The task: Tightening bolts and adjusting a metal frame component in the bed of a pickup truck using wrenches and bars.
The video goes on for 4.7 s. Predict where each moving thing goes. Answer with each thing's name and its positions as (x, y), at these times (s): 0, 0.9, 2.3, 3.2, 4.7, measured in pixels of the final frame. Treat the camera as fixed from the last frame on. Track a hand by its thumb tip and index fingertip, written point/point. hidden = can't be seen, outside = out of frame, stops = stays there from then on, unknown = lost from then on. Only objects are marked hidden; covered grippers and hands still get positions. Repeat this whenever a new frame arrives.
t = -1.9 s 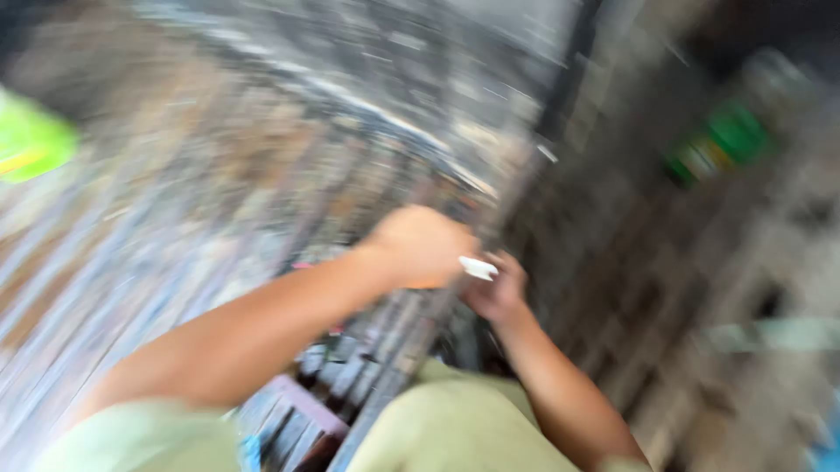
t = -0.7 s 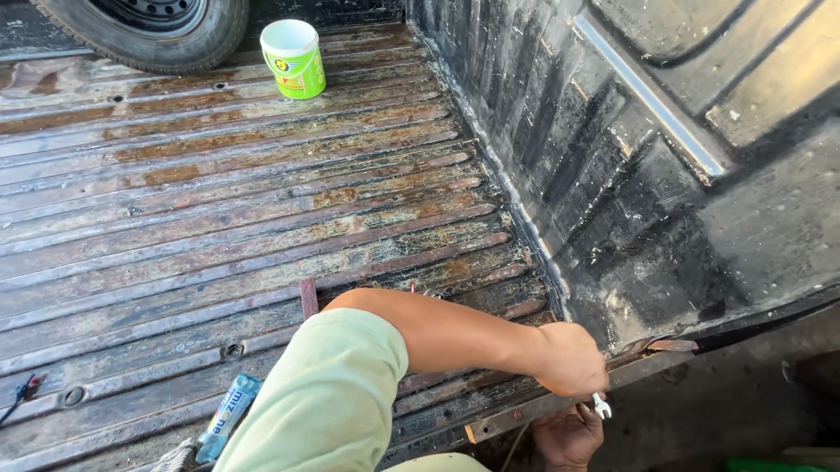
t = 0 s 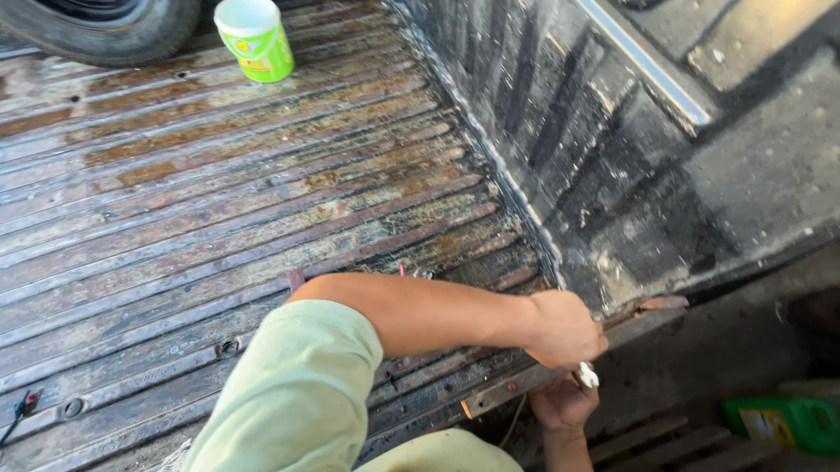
silver combination wrench: (585, 372) (576, 354) (497, 361) (530, 373) (277, 372)
left hand: (571, 356)/(575, 346) (583, 364)/(569, 351) (515, 383)/(505, 372) (535, 395)/(531, 368) (315, 348)/(309, 335)
right hand: (585, 367)/(566, 353) (564, 372)/(542, 349) outside (559, 354)/(586, 370) (404, 357)/(394, 355)

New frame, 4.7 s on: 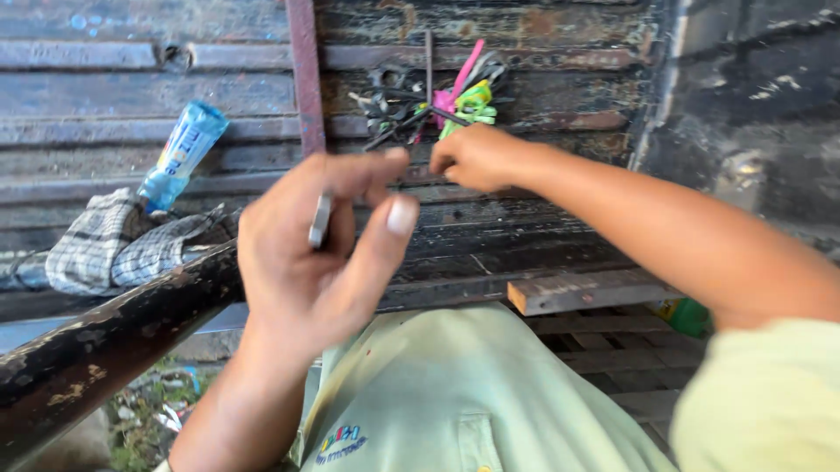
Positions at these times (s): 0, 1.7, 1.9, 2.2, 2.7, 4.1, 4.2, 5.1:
silver combination wrench: (322, 220) hidden (496, 384) (497, 359) (506, 326) hidden hidden (359, 290)
right hand: (449, 178)/(435, 170) (591, 339)/(585, 333) (515, 320)/(512, 316) (465, 307)/(461, 305) (459, 303)/(455, 301) (423, 271)/(422, 270) (429, 273)/(431, 273) (435, 273)/(434, 275)

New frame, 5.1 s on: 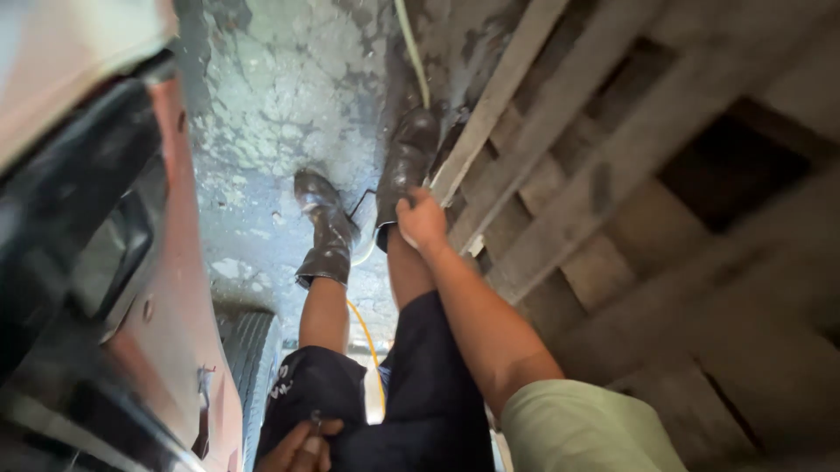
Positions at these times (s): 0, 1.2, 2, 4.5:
right hand: (402, 200)/(412, 188) outside unknown

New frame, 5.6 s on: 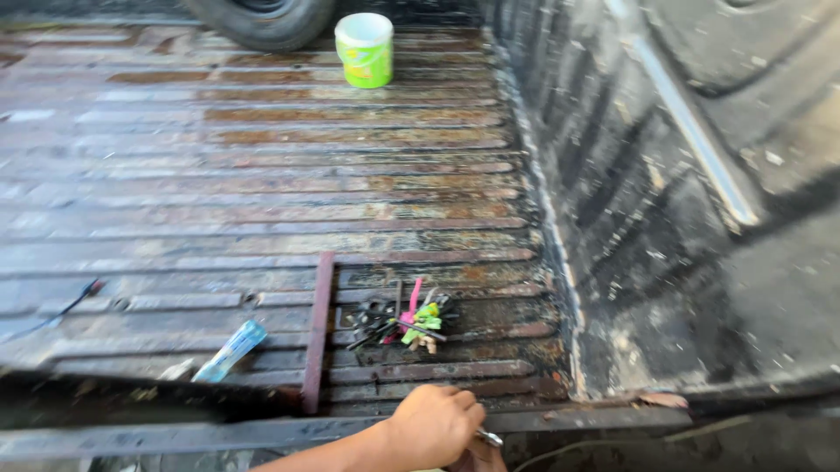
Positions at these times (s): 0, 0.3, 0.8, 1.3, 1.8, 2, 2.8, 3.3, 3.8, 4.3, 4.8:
silver combination wrench: (486, 437) (506, 440) (503, 445) (504, 422) outside outside (519, 469) outside outside (521, 451) (514, 469)
left hand: (467, 438)/(465, 425) (487, 435)/(483, 423) (484, 441)/(483, 423) (480, 438)/(480, 419) outside/(497, 457) outside outside (454, 411)/(498, 429) (461, 414)/(509, 426) (460, 413)/(504, 423) (458, 414)/(500, 424)

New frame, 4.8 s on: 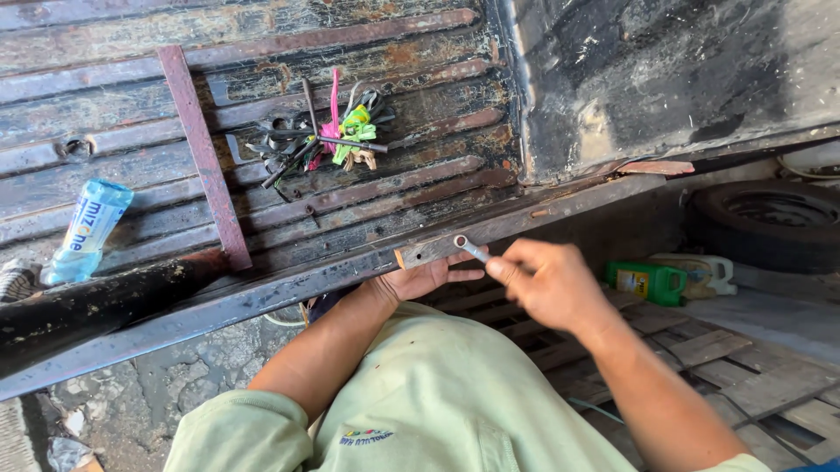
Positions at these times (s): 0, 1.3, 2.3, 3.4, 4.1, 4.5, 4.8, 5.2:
silver combination wrench: (492, 262) (421, 278) (463, 250) (490, 255) (438, 284) (470, 289) (513, 243) (474, 246)
rusty hex-head bolt: (461, 241) hidden hidden (463, 246) (459, 243) (459, 243) (455, 245) (442, 238)
left hand: (420, 223)/(467, 222) (422, 238)/(461, 232) (435, 235)/(465, 237) (433, 230)/(470, 233) (438, 231)/(465, 247) (433, 224)/(463, 236) (424, 228)/(464, 227) (424, 228)/(464, 227)
right hand: (490, 266)/(498, 274) (423, 278)/(401, 294) (459, 255)/(466, 245) (484, 266)/(476, 258) (459, 260)/(437, 269) (470, 263)/(459, 277) (506, 241)/(518, 244) (461, 247)/(475, 242)

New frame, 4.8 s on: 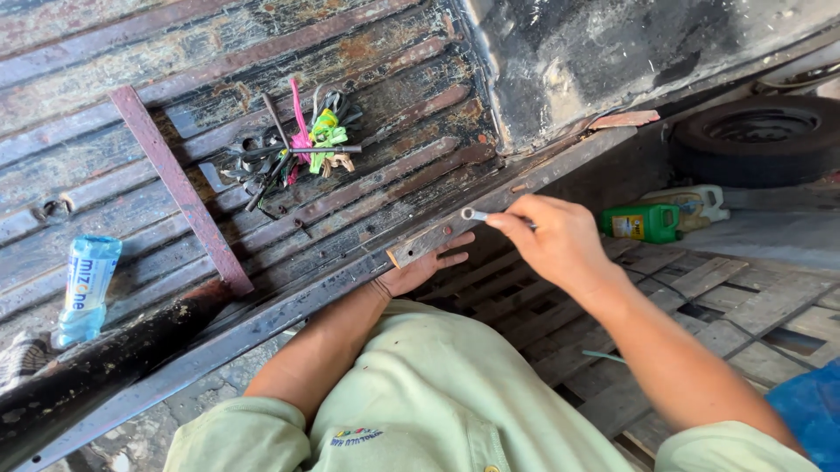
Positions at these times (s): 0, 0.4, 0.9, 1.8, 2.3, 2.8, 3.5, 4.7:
silver combination wrench: (501, 220) (463, 232) (448, 230) stops
rusty hex-head bolt: (446, 231) (432, 226) (415, 221) stops
right hand: (494, 220)/(507, 220) (451, 235)/(464, 227) stops

